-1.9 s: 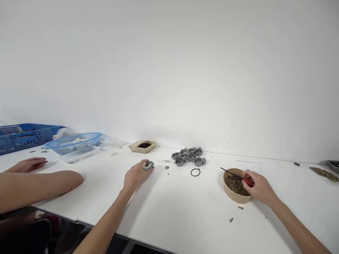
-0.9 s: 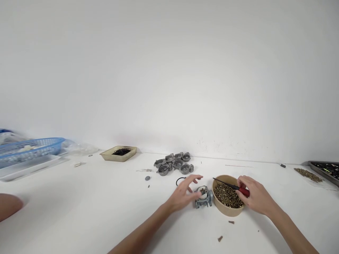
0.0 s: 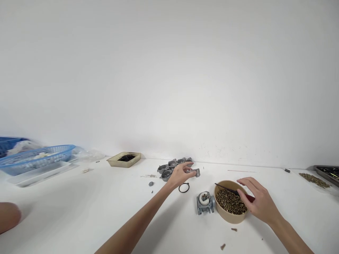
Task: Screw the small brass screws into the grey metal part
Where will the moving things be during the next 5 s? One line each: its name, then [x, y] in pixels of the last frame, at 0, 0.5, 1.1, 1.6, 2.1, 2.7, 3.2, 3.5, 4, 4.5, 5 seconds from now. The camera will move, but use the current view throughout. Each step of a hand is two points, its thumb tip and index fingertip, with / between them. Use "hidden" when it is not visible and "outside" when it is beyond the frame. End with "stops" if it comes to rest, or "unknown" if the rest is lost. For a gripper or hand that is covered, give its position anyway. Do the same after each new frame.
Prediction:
grey metal carburetor body: [205, 202] [205, 202] [205, 202] [202, 210] [203, 209] [203, 207] [204, 210] [207, 213] stops
grey metal bowl cover: [194, 172] [198, 198] [206, 195] [204, 200] [202, 198] [201, 199] [202, 201] [204, 203] [205, 205] stops
small brass screw: [223, 247] [223, 247] [223, 247] [223, 247] [223, 247] [222, 249] [217, 242] [215, 214] [214, 210] stops
left hand: [196, 171]/[193, 163] [202, 179]/[203, 197] [197, 180]/[202, 190] [203, 190]/[211, 189] [203, 193]/[204, 190] [208, 211]/[212, 190] [208, 213]/[213, 194] [209, 216]/[215, 197] [212, 218]/[215, 197] [212, 219]/[215, 197] [214, 224]/[216, 198]
right hand: [240, 188]/[236, 183] [215, 213]/[207, 204] [218, 205]/[214, 199] [216, 204]/[209, 195] [219, 201]/[211, 195] [228, 248]/outside [228, 239]/outside [221, 213]/[214, 220] [219, 213]/[212, 215] stops

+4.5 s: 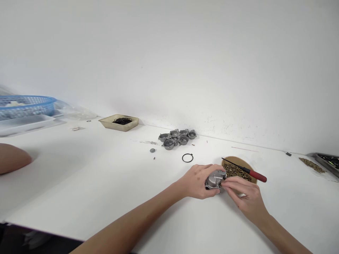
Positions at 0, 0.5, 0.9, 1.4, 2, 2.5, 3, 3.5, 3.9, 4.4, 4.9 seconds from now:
small brass screw: hidden hidden hidden hidden hidden hidden [238, 199] [235, 199] [221, 198] [218, 189] [217, 189]
left hand: [220, 192]/[224, 173] [222, 196]/[225, 173] [220, 195]/[225, 173] [218, 194]/[224, 173] [219, 194]/[225, 174] [219, 196]/[225, 174] [221, 180]/[220, 170] [213, 171]/[213, 170] [213, 170]/[208, 170] [214, 171]/[211, 169] [214, 171]/[212, 170]
right hand: [228, 186]/[220, 188] [227, 186]/[219, 187] [228, 187]/[220, 188] [228, 186]/[220, 188] [227, 187]/[220, 190] [231, 185]/[223, 186] [243, 195]/[242, 201] [250, 202]/[242, 209] [232, 197]/[222, 201] [228, 191]/[220, 199] [225, 191]/[218, 199]

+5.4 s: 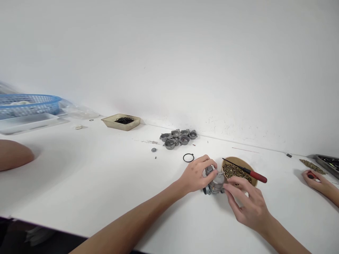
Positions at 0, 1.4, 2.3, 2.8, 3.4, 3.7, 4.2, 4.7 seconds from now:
red-handled screwdriver: [248, 171] [247, 171] [257, 150] [233, 159] [230, 161] stops
left hand: [216, 170]/[216, 171] [211, 197]/[226, 181] [224, 198]/[226, 176] stops
right hand: [232, 189]/[224, 189] [238, 181]/[231, 176] [263, 149]/[263, 144] [236, 149]/[231, 144] [231, 150]/[227, 147] [231, 151]/[226, 147] [234, 153]/[228, 152] [236, 154]/[230, 154]

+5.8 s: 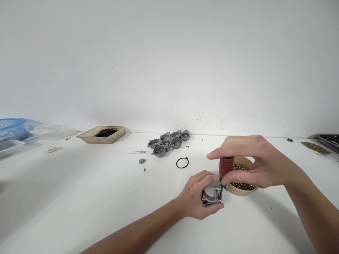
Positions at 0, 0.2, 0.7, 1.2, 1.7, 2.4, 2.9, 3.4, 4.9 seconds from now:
grey metal carburetor body: [211, 200] [211, 200] [211, 200] [211, 200] [211, 200] [211, 200] [209, 191] [207, 186] [211, 192]
grey metal bowl cover: [213, 193] [213, 193] [213, 193] [213, 192] [213, 193] [213, 193] [210, 184] [208, 179] [214, 183]
red-handled screwdriver: [225, 176] [224, 177] [224, 176] [225, 180] [225, 182] [225, 181] [222, 168] [219, 164] [219, 166]
small brass screw: [220, 200] [220, 200] [221, 200] [221, 199] [220, 200] [220, 199] [217, 189] [215, 184] hidden
left hand: [225, 207]/[224, 180] [226, 207]/[225, 180] [225, 207]/[223, 180] [225, 207]/[225, 179] [225, 207]/[224, 180] [226, 207]/[223, 182] [222, 193]/[217, 174] [220, 185]/[214, 169] [217, 208]/[214, 174]
right hand: [222, 176]/[209, 167] [228, 169]/[207, 158] [223, 171]/[211, 163] [230, 173]/[212, 168] [232, 178]/[212, 172] [228, 183]/[216, 172] [222, 171]/[213, 156] [218, 161]/[209, 149] [217, 164]/[213, 142]

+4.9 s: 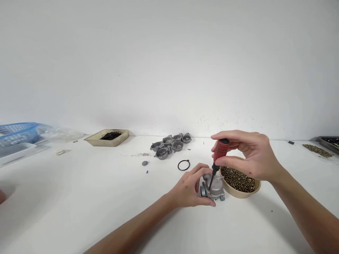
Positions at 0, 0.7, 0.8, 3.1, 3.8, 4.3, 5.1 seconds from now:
red-handled screwdriver: [217, 164] [214, 167] [214, 166] [212, 175] [218, 167] [219, 168] [226, 165]
small brass screw: [209, 192] [211, 196] [211, 196] [213, 194] stops
left hand: [217, 208]/[214, 175] [218, 208]/[214, 174] [218, 208]/[215, 173] [221, 204]/[215, 170] [222, 207]/[222, 178] stops
right hand: [215, 162]/[211, 141] [212, 164]/[205, 144] [212, 163]/[204, 145] [216, 175]/[198, 171] [223, 159]/[215, 152] [217, 169]/[214, 154] [222, 161]/[209, 152]

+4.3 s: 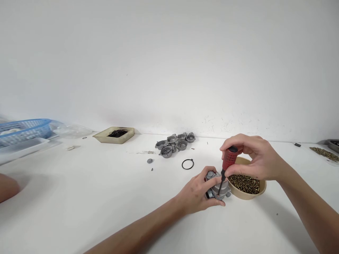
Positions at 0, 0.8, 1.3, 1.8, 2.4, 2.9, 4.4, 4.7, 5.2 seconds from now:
red-handled screwdriver: [226, 169] [232, 167] [231, 168] [230, 168] [225, 170] [221, 172] [230, 172] [229, 172] [226, 172]
left hand: [227, 209]/[225, 179] [226, 205]/[227, 180] [236, 210]/[228, 181] [219, 199]/[224, 180] [217, 195]/[218, 185] unknown
right hand: [223, 171]/[221, 155] [228, 163]/[215, 153] [235, 164]/[221, 159] [234, 163]/[219, 156] [223, 168]/[208, 157] [225, 171]/[200, 169] [226, 170]/[219, 163] stops

